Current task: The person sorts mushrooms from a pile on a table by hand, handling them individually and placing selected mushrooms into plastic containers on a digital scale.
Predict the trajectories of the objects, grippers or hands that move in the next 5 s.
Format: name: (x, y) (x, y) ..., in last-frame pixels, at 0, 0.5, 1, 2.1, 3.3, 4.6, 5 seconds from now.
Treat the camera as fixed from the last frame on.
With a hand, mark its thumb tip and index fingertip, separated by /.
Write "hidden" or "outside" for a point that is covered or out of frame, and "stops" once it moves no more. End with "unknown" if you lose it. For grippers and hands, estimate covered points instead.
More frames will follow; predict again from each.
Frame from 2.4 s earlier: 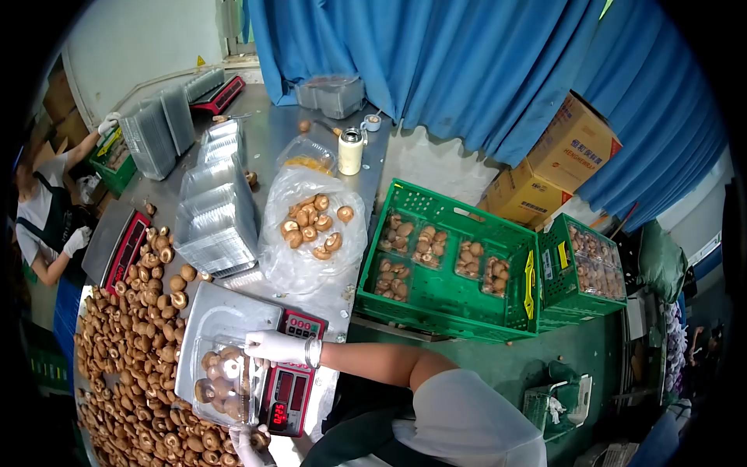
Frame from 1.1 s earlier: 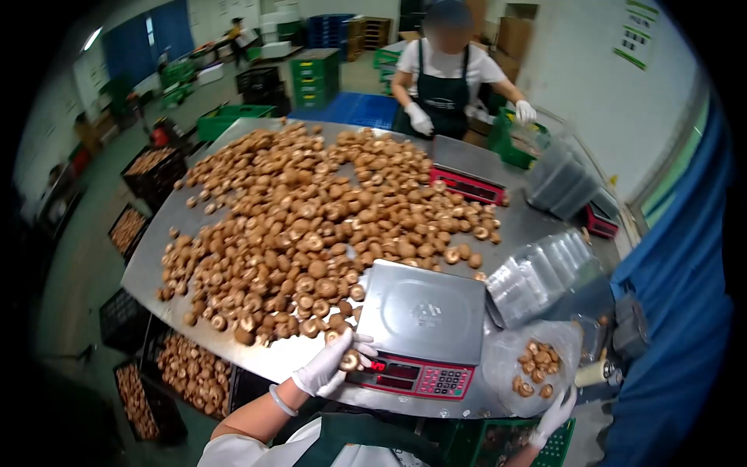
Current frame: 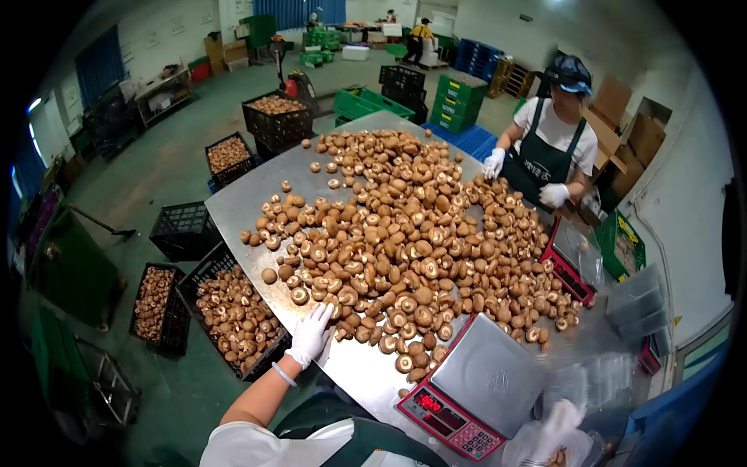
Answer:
brown mushroom: (333, 312) (319, 310) (277, 294) (254, 253) stops
brown mushroom: hidden hidden (352, 296) (359, 296) (503, 374) stops
left hand: (329, 332)/(329, 306) (310, 323)/(312, 304) (269, 280)/(278, 286) (281, 273)/(299, 276) (289, 254)/(287, 237) (282, 248)/(283, 234) (281, 250)/(282, 238)
right hand: (557, 408)/(555, 410) (425, 360)/(432, 349) (338, 297)/(346, 277) (342, 292)/(354, 277) (310, 269)/(343, 246) (351, 242)/(371, 231) (459, 263)/(474, 265)

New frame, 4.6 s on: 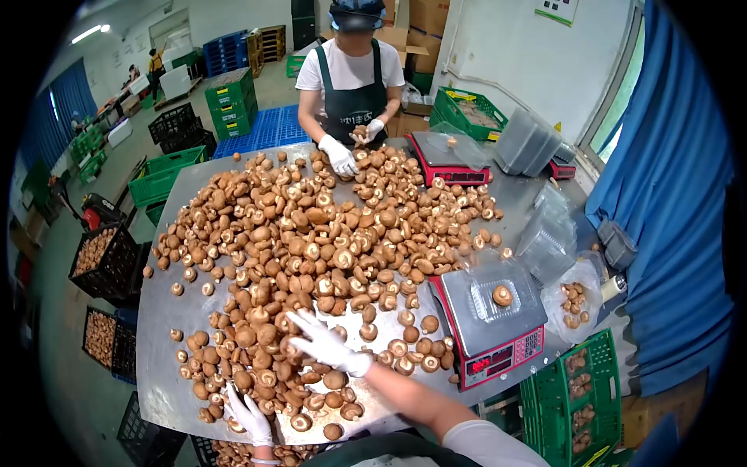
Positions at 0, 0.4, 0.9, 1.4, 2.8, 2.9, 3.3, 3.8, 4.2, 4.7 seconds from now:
brown mushroom: hidden hidden hidden hidden (297, 306) (299, 302) (266, 376) (273, 401) (265, 431) (253, 433)
brown mushroom: hidden hidden hidden hidden (309, 320) (312, 319) (282, 406) (248, 459) hidden hidden
left hand: (245, 397)/(229, 385) (245, 398)/(232, 387) (245, 397)/(233, 386) (246, 397)/(233, 386) (243, 397)/(227, 385) (237, 395)/(222, 382) (245, 396)/(266, 379) (246, 457)/(240, 446) (274, 434)/(253, 415) (234, 429)/(254, 422)
right hand: (294, 337)/(294, 308) (377, 251)/(388, 240) (325, 284)/(330, 272) (309, 346)/(308, 313) (299, 295)/(293, 291) (302, 292)/(292, 292) (279, 361)/(258, 359) (283, 387)/(265, 379) (269, 431)/(260, 410) (313, 412)/(304, 410)

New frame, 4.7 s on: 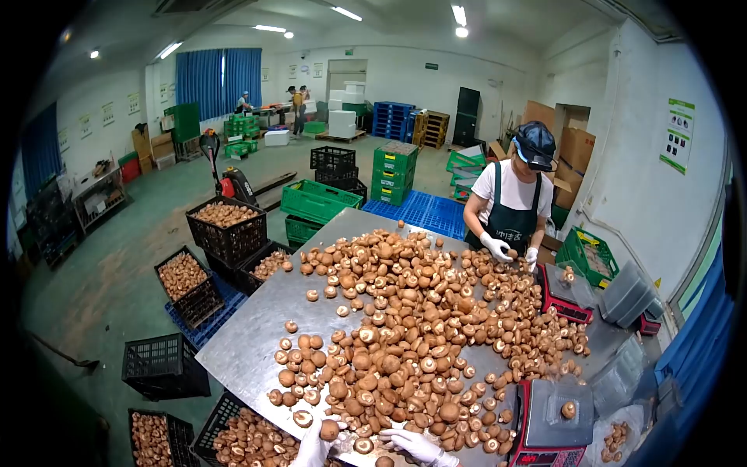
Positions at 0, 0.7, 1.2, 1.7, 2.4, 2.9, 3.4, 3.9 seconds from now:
brown mushroom: (329, 430) (369, 433) (389, 437) hidden hidden hidden hidden hidden
brown mushroom: (449, 412) (450, 409) (438, 416) (403, 436) hidden hidden hidden hidden
brown mushroom: hidden hidden hidden hidden hidden (416, 404) (396, 428) (372, 443)
left hand: (316, 418)/(336, 422) (362, 431)/(371, 421) (378, 426)/(392, 422) (389, 434)/(393, 421) (363, 430)/(375, 428) (382, 434)/(392, 432) (375, 429)/(388, 428) (366, 428)/(384, 433)
right hand: (389, 439)/(379, 435) (447, 418)/(456, 398) (453, 409)/(434, 404) (400, 441)/(401, 424) (565, 404)/(581, 389) (412, 412)/(426, 395) (390, 435)/(396, 418) (456, 383)/(459, 376)

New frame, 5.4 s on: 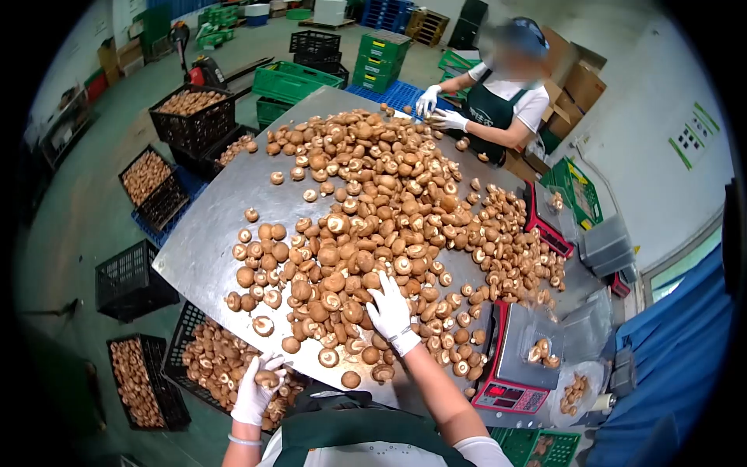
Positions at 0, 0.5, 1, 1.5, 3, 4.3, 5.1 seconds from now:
left hand: (252, 358)/(272, 355) (262, 337)/(262, 325) (264, 330)/(263, 319) (302, 312)/(295, 290) (248, 325)/(243, 314) (289, 301)/(292, 276) (452, 381)/(481, 362)
right hand: (368, 307)/(371, 289) (346, 320)/(352, 300) (331, 315)/(334, 293) (325, 334)/(309, 330) (535, 335)/(547, 326) (363, 338)/(367, 315) (363, 336)/(366, 313)

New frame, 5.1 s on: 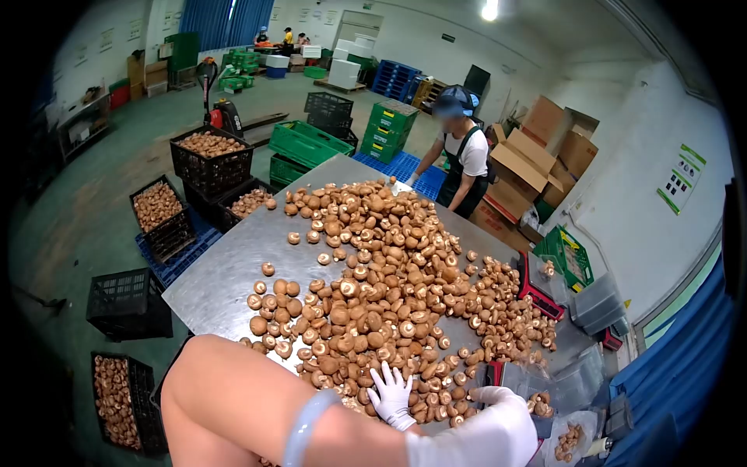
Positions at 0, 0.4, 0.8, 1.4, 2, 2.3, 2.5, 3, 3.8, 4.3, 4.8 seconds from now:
left hand: (468, 404)/(490, 388) (431, 404)/(462, 392) (245, 307)/(240, 299) (277, 338)/(270, 328) (236, 377)/(228, 361) (261, 304)/(253, 284) (275, 297)/(267, 282) (282, 308)/(273, 298) (271, 385)/(273, 375) (281, 323)/(281, 315) (228, 380)/(221, 361)

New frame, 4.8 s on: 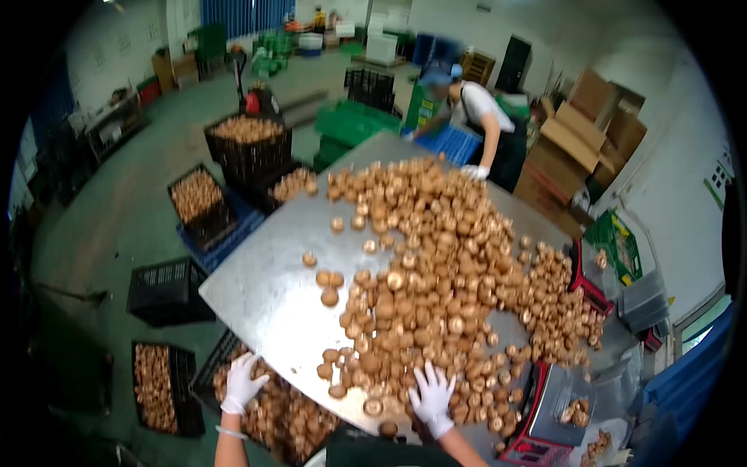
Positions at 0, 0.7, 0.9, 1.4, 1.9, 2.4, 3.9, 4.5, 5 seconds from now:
pair of brown mushrooms: (330, 279) (333, 278) (329, 278) (305, 331) (327, 350) (330, 360) hidden hidden hidden
brown mushroom: hidden hidden hidden hidden hidden hidden (432, 407) (435, 417) (440, 421)
left hand: (266, 377)/(259, 358) (337, 296)/(331, 271) (332, 288)/(329, 270) (308, 321)/(307, 312) (316, 342)/(334, 327) (314, 351)/(338, 334) (276, 379)/(269, 364) (387, 384)/(396, 368) (357, 352)/(365, 336)
right hand: (409, 391)/(416, 371) (413, 395)/(421, 369) (414, 395)/(421, 369) (408, 391)/(416, 370) (411, 392)/(418, 371) (412, 395)/(419, 373) (442, 387)/(418, 388) (441, 401)/(424, 396) (444, 408)/(431, 400)

